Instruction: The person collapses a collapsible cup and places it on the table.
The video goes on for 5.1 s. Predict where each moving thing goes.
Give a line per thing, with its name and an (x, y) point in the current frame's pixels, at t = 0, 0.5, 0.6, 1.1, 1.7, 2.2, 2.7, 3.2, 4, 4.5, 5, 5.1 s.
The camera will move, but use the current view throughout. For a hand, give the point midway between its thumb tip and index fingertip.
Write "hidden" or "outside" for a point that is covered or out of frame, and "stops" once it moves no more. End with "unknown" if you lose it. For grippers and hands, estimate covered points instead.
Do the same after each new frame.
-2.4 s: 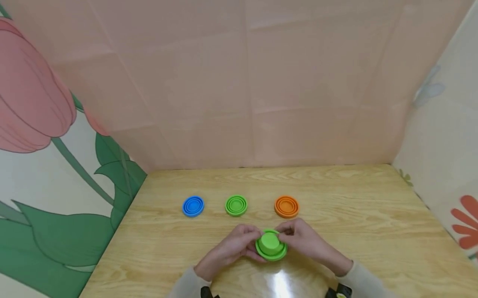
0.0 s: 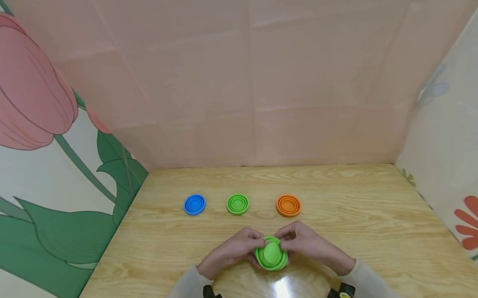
green collapsible cup: (271, 253) (270, 247) (271, 246) (276, 236) (271, 234) (273, 234) (271, 235) (271, 234) (274, 234) (274, 235) (274, 233) (273, 231)
left hand: (278, 250) (276, 243) (277, 242) (279, 233) (276, 232) (275, 230) (278, 233) (277, 233) (279, 235) (280, 235) (277, 232) (275, 230)
right hand: (283, 246) (280, 235) (281, 235) (288, 228) (284, 226) (285, 228) (284, 230) (282, 232) (284, 232) (286, 233) stops

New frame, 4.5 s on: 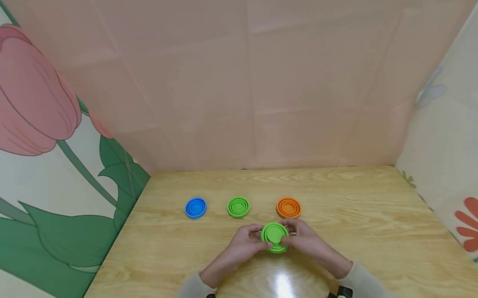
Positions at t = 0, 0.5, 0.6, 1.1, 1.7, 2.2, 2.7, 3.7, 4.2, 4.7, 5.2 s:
green collapsible cup: (275, 238) (275, 235) (273, 233) (272, 231) (269, 229) (273, 231) stops
left hand: (280, 238) (277, 234) (275, 233) (274, 230) stops
right hand: (286, 235) (287, 235) (288, 233) (291, 227) (285, 228) (285, 231) (290, 228) (293, 224) stops

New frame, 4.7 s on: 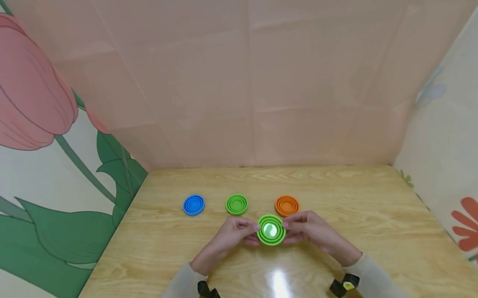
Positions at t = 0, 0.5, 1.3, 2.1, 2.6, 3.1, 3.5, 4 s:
green collapsible cup: (271, 229) (273, 228) (277, 221) (312, 207) (327, 204) (333, 205) stops
left hand: (270, 229) (271, 226) (276, 220) (313, 205) (326, 203) (332, 205) (332, 203) (331, 208)
right hand: (289, 227) (291, 224) (295, 217) (335, 206) (349, 203) stops

